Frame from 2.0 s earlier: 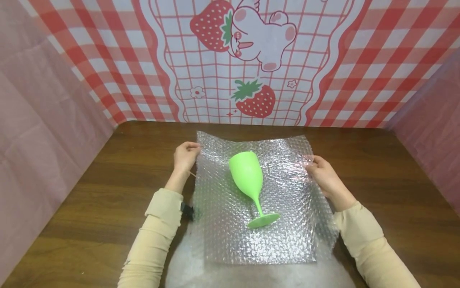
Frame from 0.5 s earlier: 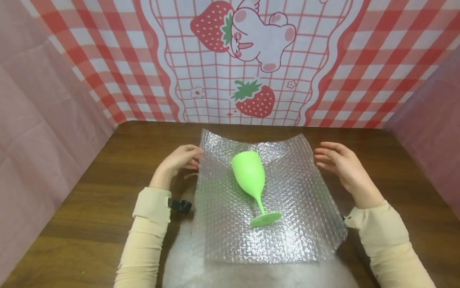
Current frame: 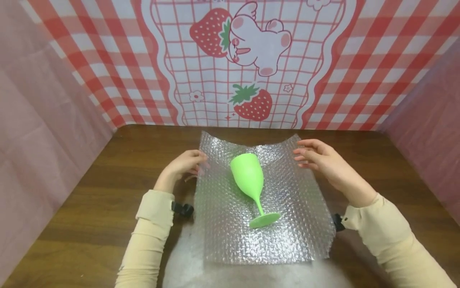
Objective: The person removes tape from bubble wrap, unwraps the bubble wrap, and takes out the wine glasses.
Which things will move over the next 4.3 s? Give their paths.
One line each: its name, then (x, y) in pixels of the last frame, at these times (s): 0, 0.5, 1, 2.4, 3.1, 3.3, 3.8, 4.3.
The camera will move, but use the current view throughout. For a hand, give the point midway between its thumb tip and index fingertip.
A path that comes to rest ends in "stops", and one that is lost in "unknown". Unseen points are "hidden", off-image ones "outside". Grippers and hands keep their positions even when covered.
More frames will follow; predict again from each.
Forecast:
right hand: (303, 146) (300, 135) (280, 133) (270, 166) (261, 177) (260, 181) (261, 184) (262, 184)

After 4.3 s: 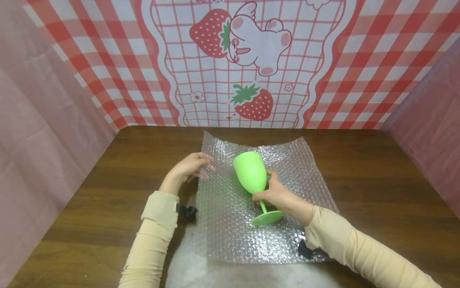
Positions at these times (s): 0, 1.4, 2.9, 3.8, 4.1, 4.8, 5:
green plastic wine glass: (254, 182) (270, 164) (329, 137) (365, 127) (373, 126) (378, 132) (377, 135)
right hand: (264, 184) (266, 177) (312, 143) (351, 125) (362, 121) (375, 122) (377, 125)

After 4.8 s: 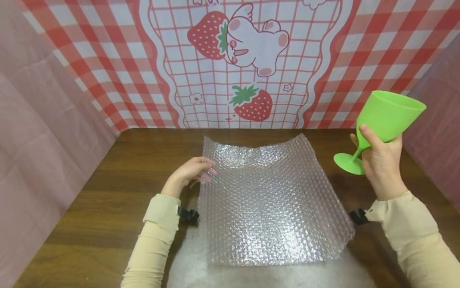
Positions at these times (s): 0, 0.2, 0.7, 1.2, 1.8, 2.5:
green plastic wine glass: (377, 130) (376, 132) (368, 142) (366, 147) (365, 149) (363, 150)
right hand: (374, 120) (376, 123) (371, 131) (368, 138) (366, 144) (361, 148)

